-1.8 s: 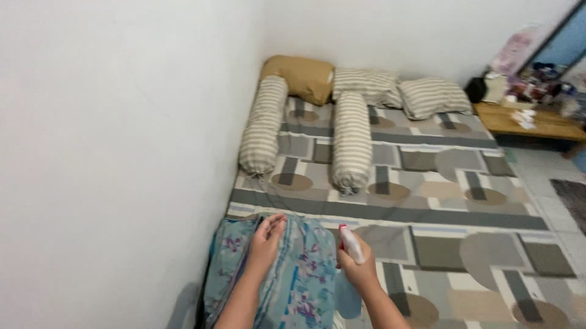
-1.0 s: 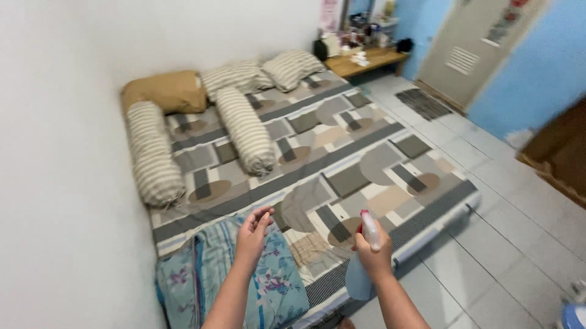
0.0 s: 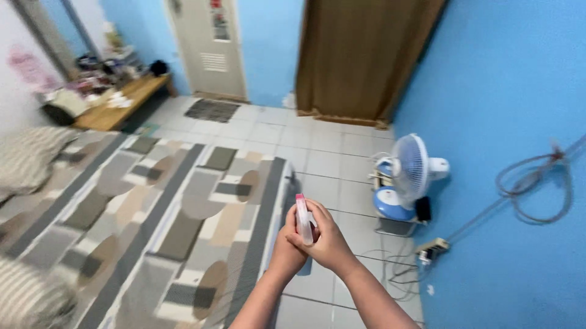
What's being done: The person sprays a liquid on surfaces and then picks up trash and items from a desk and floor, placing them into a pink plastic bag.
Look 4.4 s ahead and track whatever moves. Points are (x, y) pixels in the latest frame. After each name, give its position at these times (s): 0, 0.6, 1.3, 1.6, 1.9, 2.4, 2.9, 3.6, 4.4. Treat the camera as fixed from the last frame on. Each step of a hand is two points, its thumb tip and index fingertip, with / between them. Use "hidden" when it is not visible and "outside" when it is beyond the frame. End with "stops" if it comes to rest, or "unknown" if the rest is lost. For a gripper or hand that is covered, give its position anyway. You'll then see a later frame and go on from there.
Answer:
spray bottle with pink nozzle: (304, 233) (453, 231) (565, 295) (564, 305) (545, 297) (536, 325) outside outside outside
left hand: (317, 231)/(300, 204) (474, 237)/(470, 209) (583, 314)/outside (585, 326)/outside (570, 320)/outside outside outside outside outside
right hand: (287, 237)/(301, 201) (443, 226)/(477, 207) outside outside outside outside outside outside unknown

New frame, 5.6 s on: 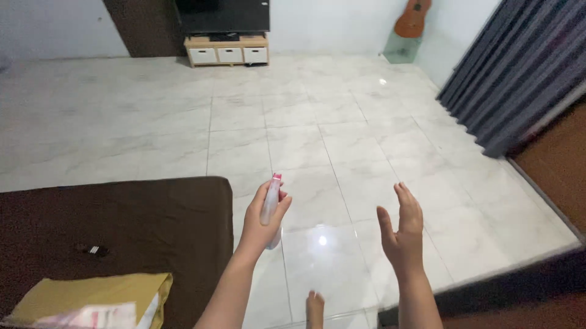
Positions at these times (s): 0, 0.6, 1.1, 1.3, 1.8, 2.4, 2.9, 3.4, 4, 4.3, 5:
spray bottle with pink nozzle: (272, 210) (256, 134) (203, 79) (187, 67) (146, 41) (66, 48) outside outside outside outside outside
left hand: (289, 202)/(281, 186) (264, 119)/(254, 113) (210, 69)/(201, 65) (191, 56)/(183, 53) (146, 31)/(136, 30) (60, 38)/(48, 40) outside outside outside outside outside
right hand: (378, 213)/(395, 191) (335, 108)/(339, 90) (276, 53)/(279, 35) (258, 45)/(260, 29) (202, 12)/outside (104, 8)/outside outside outside outside outside outside

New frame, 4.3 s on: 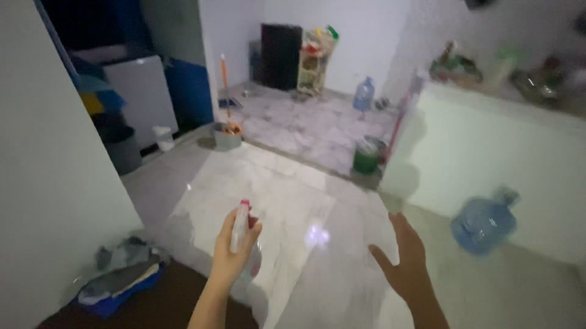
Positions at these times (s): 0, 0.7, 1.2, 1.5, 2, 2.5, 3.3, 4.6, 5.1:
spray bottle with pink nozzle: (244, 239) (232, 131) (214, 93) (199, 77) (173, 66) (148, 59) (171, 78) (160, 272) (179, 276)
left hand: (259, 228)/(253, 216) (237, 142)/(221, 131) (217, 106)/(201, 100) (198, 92)/(179, 88) (165, 83)/(151, 80) (137, 76)/(123, 76) (163, 96)/(154, 99) (174, 267)/(169, 277) (165, 236)/(160, 246)
right hand: (372, 250)/(393, 218) (286, 132)/(291, 113) (249, 95)/(250, 79) (228, 83)/(225, 68) (182, 70)/(173, 60) (149, 64)/(139, 60) (157, 99)/(152, 101) (157, 280)/(154, 283) (130, 228)/(122, 238)

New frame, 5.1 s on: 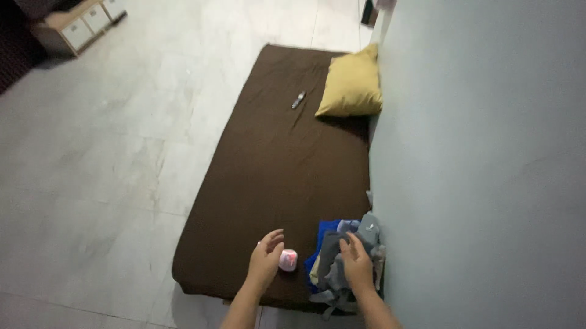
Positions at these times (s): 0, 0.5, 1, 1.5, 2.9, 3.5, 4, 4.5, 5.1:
left hand: (281, 243)/(282, 232) (355, 228)/(353, 189) unknown
right hand: (343, 242)/(347, 234) outside unknown

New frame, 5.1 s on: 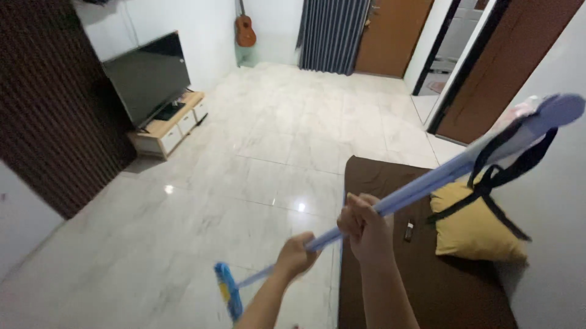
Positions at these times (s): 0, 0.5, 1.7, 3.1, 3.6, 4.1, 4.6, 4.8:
blue broom with black ribbon: (366, 218) (346, 121) (450, 289) hidden hidden hidden hidden hidden
left hand: (322, 247)/(312, 248) (326, 155)/(316, 160) (396, 313)/(373, 307) unknown
right hand: (354, 199)/(367, 222) (336, 94)/(347, 110) (434, 236)/(430, 270) unknown

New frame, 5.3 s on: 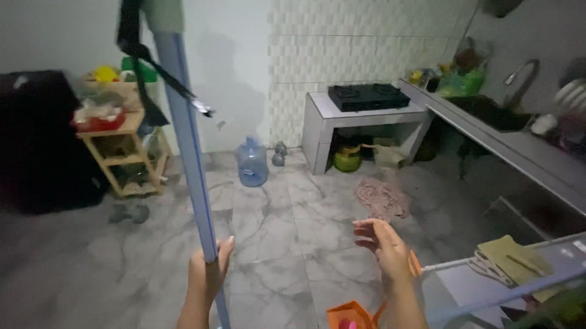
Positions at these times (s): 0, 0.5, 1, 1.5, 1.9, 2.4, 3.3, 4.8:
blue broom with black ribbon: (200, 201) (260, 116) (362, 117) (456, 141) (525, 170) (573, 230) (562, 247) (505, 198)
pink plastic bag: hidden (543, 313) (543, 313) (543, 313) (543, 313) (549, 328) (521, 310) (472, 217)
white-handled scissors: (490, 269) (490, 269) (490, 269) (490, 269) (490, 269) (490, 269) (472, 266) hidden
left hand: (230, 241)/(222, 267) (277, 144)/(269, 157) (358, 143)/(355, 147) (436, 163)/(434, 166) (496, 189)/(482, 193) (522, 232)/(508, 234) (500, 243)/(491, 245) (477, 204)/(480, 211)
right hand: (378, 221)/(361, 223) (391, 175)/(380, 175) (437, 175)/(429, 175) (494, 211)/(489, 208) (522, 306)/(526, 309) (512, 306)/(524, 323) (503, 308)/(523, 325) (462, 233)/(474, 239)

